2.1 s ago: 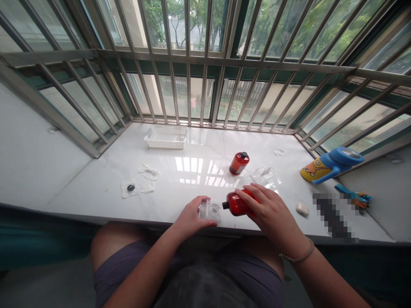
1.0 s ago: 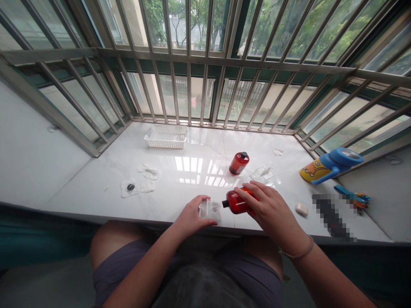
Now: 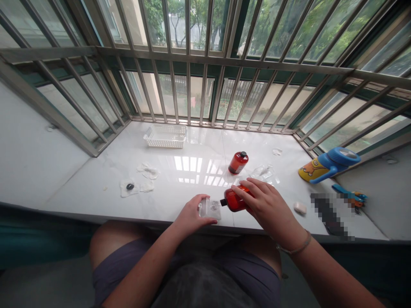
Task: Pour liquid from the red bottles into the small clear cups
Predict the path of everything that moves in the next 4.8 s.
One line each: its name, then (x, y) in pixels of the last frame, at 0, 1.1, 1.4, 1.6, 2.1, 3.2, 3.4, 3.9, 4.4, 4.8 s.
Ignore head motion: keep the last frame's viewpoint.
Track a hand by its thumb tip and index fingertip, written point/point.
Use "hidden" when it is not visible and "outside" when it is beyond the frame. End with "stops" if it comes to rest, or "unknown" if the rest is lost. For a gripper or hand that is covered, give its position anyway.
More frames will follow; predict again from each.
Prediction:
right hand: (246, 200)/(232, 187) (246, 197)/(230, 187) (246, 197)/(229, 187) (246, 196)/(229, 186) (244, 194)/(229, 187) (243, 192)/(227, 188) (242, 192)/(227, 188) (240, 192)/(226, 189) (237, 193)/(224, 190) (241, 198)/(226, 189)

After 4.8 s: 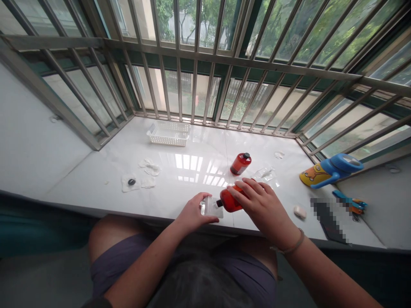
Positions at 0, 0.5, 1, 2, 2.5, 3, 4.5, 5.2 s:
small clear square cup: (212, 207) (211, 206) (206, 202) (199, 197) stops
black bottle cap: (132, 181) (132, 181) (132, 181) (133, 179) (134, 179) (189, 184) (246, 196) (246, 195)
left hand: (218, 221)/(212, 198) (217, 220)/(210, 197) (211, 215)/(205, 192) (142, 178)/(137, 172) (143, 178)/(141, 176) (187, 180)/(183, 176) (239, 209)/(243, 189) (238, 208)/(242, 189)
right hand: (243, 199)/(229, 189) (237, 209)/(241, 193) (231, 208)/(244, 196) (223, 209)/(238, 193) (223, 210)/(240, 192) (231, 220)/(238, 209) (244, 201)/(246, 196) (245, 207)/(254, 195)

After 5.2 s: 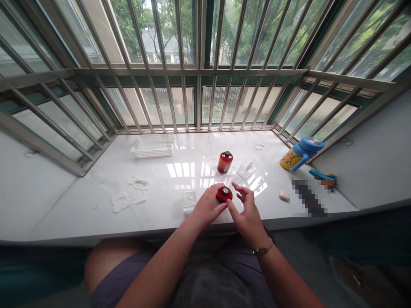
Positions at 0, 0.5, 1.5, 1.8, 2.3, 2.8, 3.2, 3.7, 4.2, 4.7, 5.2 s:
red bottle: (223, 196) (224, 196) (232, 196) (249, 193) (249, 193) (249, 192) (250, 191) (250, 192) (250, 192) (250, 187) (252, 187)
small clear square cup: (189, 202) (189, 202) (189, 202) (189, 202) (189, 202) (189, 202) (189, 202) (189, 200) (190, 200) (195, 202) (208, 207)
black bottle cap: (225, 191) (226, 192) (237, 189) (255, 186) (255, 186) (255, 185) (256, 185) (255, 186) (255, 185) (258, 181) (258, 181)
small translucent lid: (139, 181) (139, 181) (139, 181) (140, 180) (142, 178) (182, 191) (187, 197) (189, 197) (189, 197) (196, 199) (209, 203)
left hand: (226, 205)/(227, 186) (226, 205)/(227, 187) (209, 206)/(207, 185) (148, 181)/(152, 176) (150, 179)/(149, 175) (186, 193)/(186, 188) (191, 201)/(192, 192) (194, 205)/(188, 196) (194, 205)/(189, 194) (201, 208)/(196, 195) (213, 212)/(206, 197)
right hand: (230, 202)/(236, 189) (227, 205)/(235, 189) (229, 194)/(239, 181) (245, 191)/(259, 181) (246, 190)/(256, 181) (245, 190)/(258, 182) (245, 189)/(258, 181) (245, 190)/(258, 181) (245, 190)/(258, 181) (242, 195)/(255, 185) (208, 208)/(215, 191)

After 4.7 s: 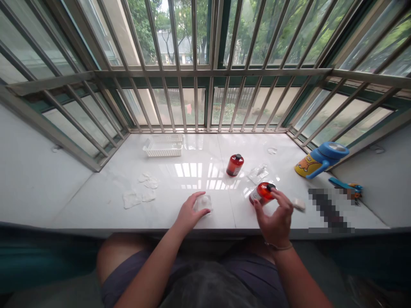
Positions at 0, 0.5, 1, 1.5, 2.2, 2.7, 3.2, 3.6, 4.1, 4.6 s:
red bottle: (262, 193) (264, 193) (264, 193) (264, 193) (264, 193) (264, 193) (264, 193) (273, 187) (262, 166) (244, 159)
small clear square cup: (203, 204) (216, 210) (216, 210) (216, 210) (216, 209) (217, 209) (232, 199) (242, 196) stops
black bottle cap: (271, 187) (271, 187) (271, 187) (271, 187) (271, 187) (271, 187) (271, 187) (281, 182) (268, 160) (248, 153)
small translucent lid: (204, 201) (218, 207) (218, 207) (218, 207) (219, 206) (219, 206) (233, 196) (243, 194) stops
left hand: (208, 210)/(204, 196) (221, 216)/(214, 199) (223, 218)/(214, 199) (223, 218)/(215, 199) (222, 217)/(214, 200) (222, 216)/(214, 200) (238, 205)/(231, 189) (249, 208)/(239, 184) (234, 168)/(223, 152) (238, 168)/(232, 153)
right hand: (252, 201)/(267, 191) (216, 212)/(224, 194) (219, 218)/(230, 198) (220, 220)/(230, 199) (225, 214)/(231, 201) (219, 208)/(229, 207) (242, 201)/(250, 188) (265, 189)/(269, 179) (256, 169)/(259, 159) (240, 165)/(239, 155)

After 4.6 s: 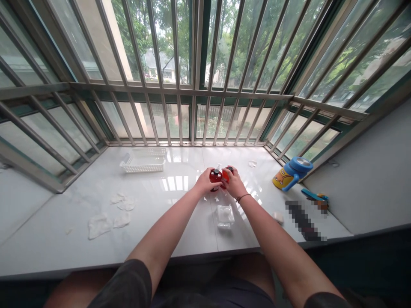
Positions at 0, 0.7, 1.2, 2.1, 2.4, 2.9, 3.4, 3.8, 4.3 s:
red bottle: (227, 175) (229, 166) (241, 176) (250, 182) stops
red bottle: (215, 178) (161, 185) (158, 185) (156, 203) stops
small clear square cup: (225, 216) (225, 216) (225, 216) (227, 208) (226, 188) (222, 185) stops
small clear square cup: (235, 196) (235, 196) (235, 196) (235, 196) (235, 196) (235, 196) (197, 178) (189, 205) (193, 231)
black bottle cap: (230, 169) (233, 159) (246, 169) (255, 174) stops
left hand: (221, 184)/(215, 169) (167, 186)/(157, 177) (164, 185)/(153, 176) (163, 203)/(150, 192) (163, 204)/(150, 193) (162, 204)/(150, 193) (161, 205)/(151, 193) (162, 206)/(151, 193) (187, 226)/(192, 217)
right hand: (223, 181)/(223, 170) (225, 169)/(225, 160) (238, 179)/(238, 169) (216, 220)/(212, 208) (216, 198)/(215, 190) (217, 195)/(217, 193) (197, 179)/(206, 167) (194, 209)/(196, 196) (197, 235)/(201, 216)

